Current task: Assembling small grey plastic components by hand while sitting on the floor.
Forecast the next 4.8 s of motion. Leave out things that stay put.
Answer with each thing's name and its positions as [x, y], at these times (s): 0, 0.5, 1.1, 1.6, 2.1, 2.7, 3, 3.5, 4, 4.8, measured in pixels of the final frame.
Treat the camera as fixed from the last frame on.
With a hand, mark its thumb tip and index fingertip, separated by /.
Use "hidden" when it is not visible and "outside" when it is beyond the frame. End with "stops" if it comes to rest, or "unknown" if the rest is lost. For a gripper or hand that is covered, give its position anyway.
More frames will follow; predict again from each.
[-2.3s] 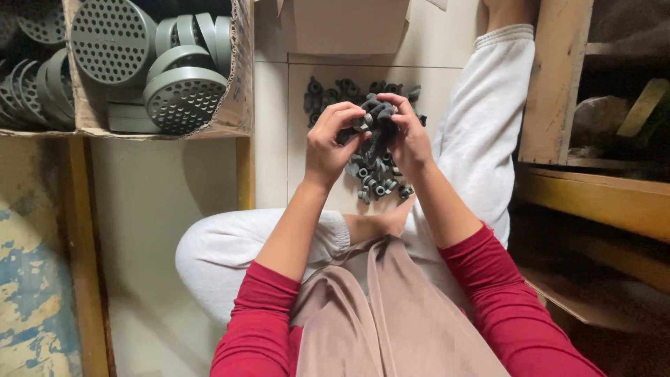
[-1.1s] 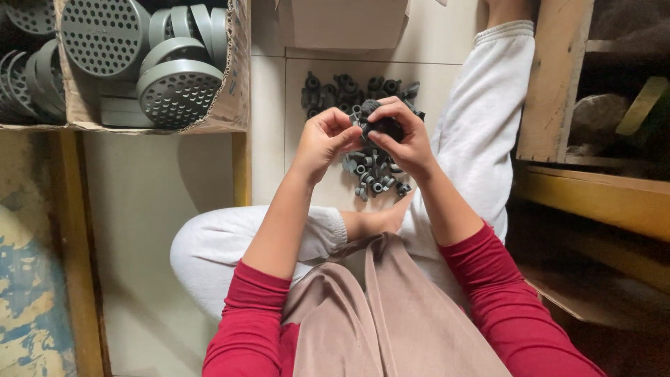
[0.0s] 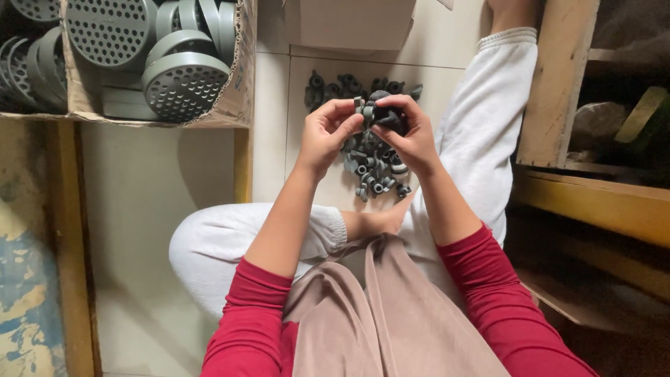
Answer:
dark grey cloth: [389, 115] [389, 116] [398, 116] [401, 109] [396, 115] [400, 115] [388, 130] [381, 135] [384, 133] [382, 149]
small grey plastic wing knob: [364, 110] [372, 121] [374, 117] [379, 117] [387, 129] [364, 109] [360, 111] [357, 110] [358, 110] [350, 100]
left hand: [362, 117]/[361, 104] [377, 134]/[368, 116] [378, 131]/[367, 108] [379, 129]/[373, 111] [385, 138]/[382, 120] [358, 111]/[358, 96] [355, 113]/[356, 101] [352, 113]/[351, 99] [354, 113]/[351, 98] [344, 103]/[342, 90]
right hand: [372, 128]/[380, 101] [381, 119]/[384, 95] [409, 99]/[406, 95] [410, 101]/[414, 82] [408, 101]/[398, 91] [405, 103]/[401, 93] [369, 128]/[371, 120] [361, 136]/[364, 130] [364, 134]/[365, 129] [375, 121]/[367, 136]

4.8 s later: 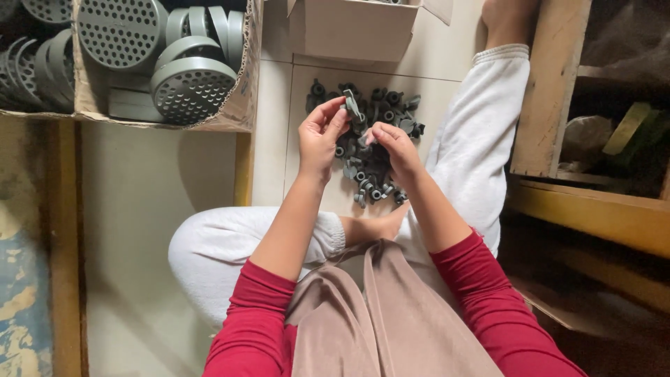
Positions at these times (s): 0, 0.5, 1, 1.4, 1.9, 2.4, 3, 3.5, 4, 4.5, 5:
dark grey cloth: [381, 155] [383, 147] [389, 41] [388, 28] [392, 38] [391, 147] [375, 142] [370, 144] [383, 132] stops
small grey plastic wing knob: [352, 107] [382, 112] outside hidden hidden hidden hidden hidden hidden hidden hidden
small grey plastic wing knob: hidden hidden hidden [337, 138] [336, 133] [354, 120] [371, 123] [376, 121] [371, 119] [361, 134] [358, 137]
left hand: [345, 109]/[344, 97] [349, 114]/[344, 116] [344, 154]/[324, 132] [347, 147]/[331, 141] [346, 137]/[332, 133] [358, 131]/[357, 107] [370, 132]/[371, 109] [373, 135]/[376, 112] [373, 135]/[365, 117] [353, 131]/[358, 133] [354, 137]/[356, 138]
right hand: [375, 128]/[367, 143] [389, 109]/[371, 105] outside outside outside [391, 125]/[383, 112] [403, 111]/[366, 103] [389, 114]/[366, 109] [376, 116]/[371, 109] [364, 143]/[367, 125] [362, 145]/[365, 129]

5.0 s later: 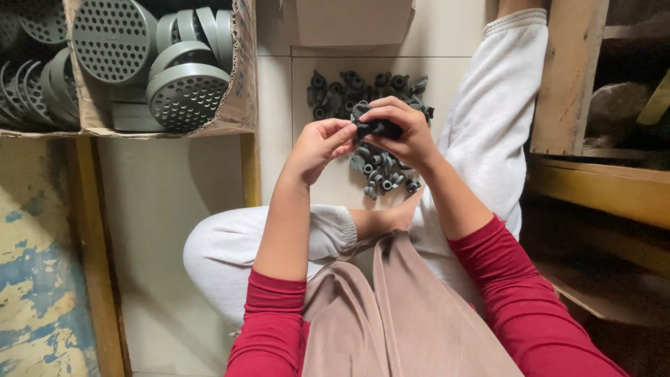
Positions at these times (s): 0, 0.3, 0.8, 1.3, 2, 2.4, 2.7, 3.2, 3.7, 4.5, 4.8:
dark grey cloth: [381, 127] [382, 122] [399, 110] [390, 115] [400, 111] [392, 116] [395, 117] [394, 120] [388, 122] [401, 113] [388, 110]
small grey plastic wing knob: [359, 129] [362, 114] [361, 109] [367, 112] [368, 112] [376, 113] [379, 117] [380, 118] [372, 116] [352, 107] [370, 117]
left hand: [355, 128]/[358, 128] [363, 127]/[356, 108] [358, 119]/[353, 98] [371, 126]/[362, 101] [373, 124]/[363, 100] [377, 130]/[368, 105] [380, 134]/[372, 109] [379, 134]/[375, 112] [378, 125]/[375, 100] [354, 116]/[342, 103] [376, 130]/[364, 105]
right hand: [363, 137]/[364, 120] [366, 129]/[368, 116] [404, 98]/[393, 84] [379, 121]/[385, 107] [393, 114]/[399, 107] [383, 116]/[388, 110] [386, 112]/[389, 107] [385, 113]/[390, 109] [381, 109]/[380, 102] [424, 98]/[403, 87] [384, 117]/[377, 98]

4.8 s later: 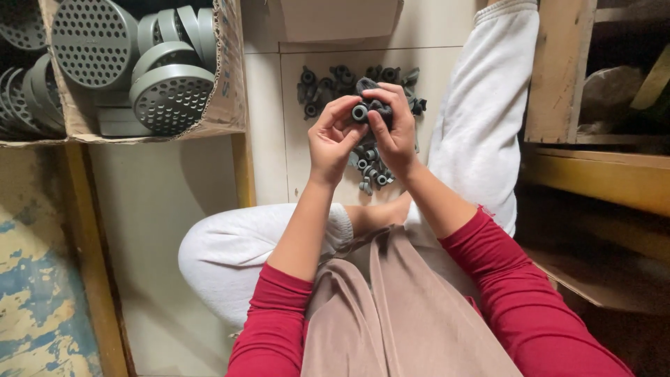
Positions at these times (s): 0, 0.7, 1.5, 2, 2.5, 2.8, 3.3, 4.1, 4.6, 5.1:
dark grey cloth: [378, 105] [378, 109] [385, 105] [380, 121] [375, 129] [374, 130] [372, 134] [357, 42] [388, 130] [385, 131]
small grey plastic wing knob: [360, 112] [361, 111] [359, 107] [356, 111] [341, 102] [349, 105] [363, 99] hidden hidden hidden
left hand: [367, 125]/[354, 100] [366, 119]/[364, 99] [358, 116]/[353, 108] [347, 114]/[351, 106] [334, 106]/[333, 95] [344, 111]/[341, 98] [354, 110]/[348, 91] [351, 142]/[323, 127] [338, 140]/[329, 130] [343, 142]/[328, 131]
right hand: [374, 112]/[366, 92] [370, 105]/[364, 89] [374, 100]/[380, 99] [366, 112]/[366, 116] [360, 121]/[359, 126] [354, 126]/[359, 128] [366, 96]/[357, 94] [342, 9]/outside [392, 130]/[389, 101] [384, 130]/[376, 109]

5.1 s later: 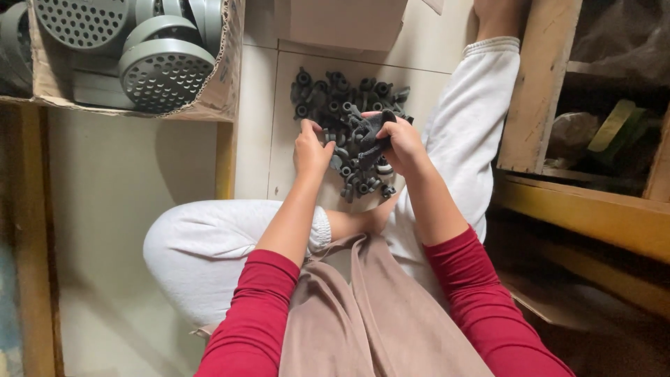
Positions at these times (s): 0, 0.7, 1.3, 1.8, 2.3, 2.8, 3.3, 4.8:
dark grey cloth: [374, 138] [359, 127] [358, 134] [372, 149] [367, 142] [357, 135] [366, 140] [372, 116]
small grey plastic wing knob: [327, 137] [346, 124] [356, 123] [361, 131] [351, 127] [346, 131] [354, 128] [357, 118]
left hand: [330, 144]/[318, 131] [356, 130]/[349, 115] [356, 129]/[358, 124] [362, 141]/[361, 118] [358, 133]/[351, 116] [345, 118]/[340, 136] [355, 139]/[350, 131] [354, 122]/[357, 114]
right hand: [374, 136]/[368, 115] [370, 113]/[355, 94] [364, 114]/[357, 106] [367, 114]/[363, 120] [353, 141]/[353, 120] [350, 135]/[346, 120] [353, 146]/[360, 135] [363, 116]/[359, 107]

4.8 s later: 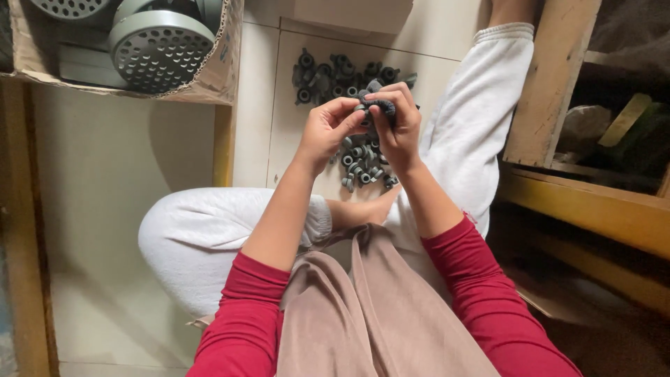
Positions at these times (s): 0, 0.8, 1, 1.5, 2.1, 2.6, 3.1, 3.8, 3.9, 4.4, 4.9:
dark grey cloth: [382, 108] [383, 116] [380, 115] [380, 121] [388, 115] [374, 122] [376, 111] [370, 131] [367, 145] [374, 137] [381, 13]
small grey plastic wing knob: [365, 109] [365, 108] [367, 108] [359, 98] [375, 120] [352, 96] [357, 100] [350, 91] [359, 100] [377, 98] outside
left hand: [361, 112]/[365, 104] [369, 123]/[356, 104] [369, 123]/[360, 100] [359, 108]/[347, 79] [372, 123]/[373, 106] [346, 101]/[345, 84] [349, 103]/[355, 90] [352, 101]/[340, 85] [362, 110]/[351, 95] [345, 102]/[343, 89] [356, 148]/[343, 115]
right hand: [373, 107]/[368, 97] [395, 92]/[388, 90] [391, 87]/[380, 83] [389, 91]/[382, 97] [397, 90]/[381, 89] [366, 108]/[369, 115] [366, 116]/[366, 107] [386, 97]/[371, 95] [374, 102]/[358, 95] [382, 97]/[362, 100] outside

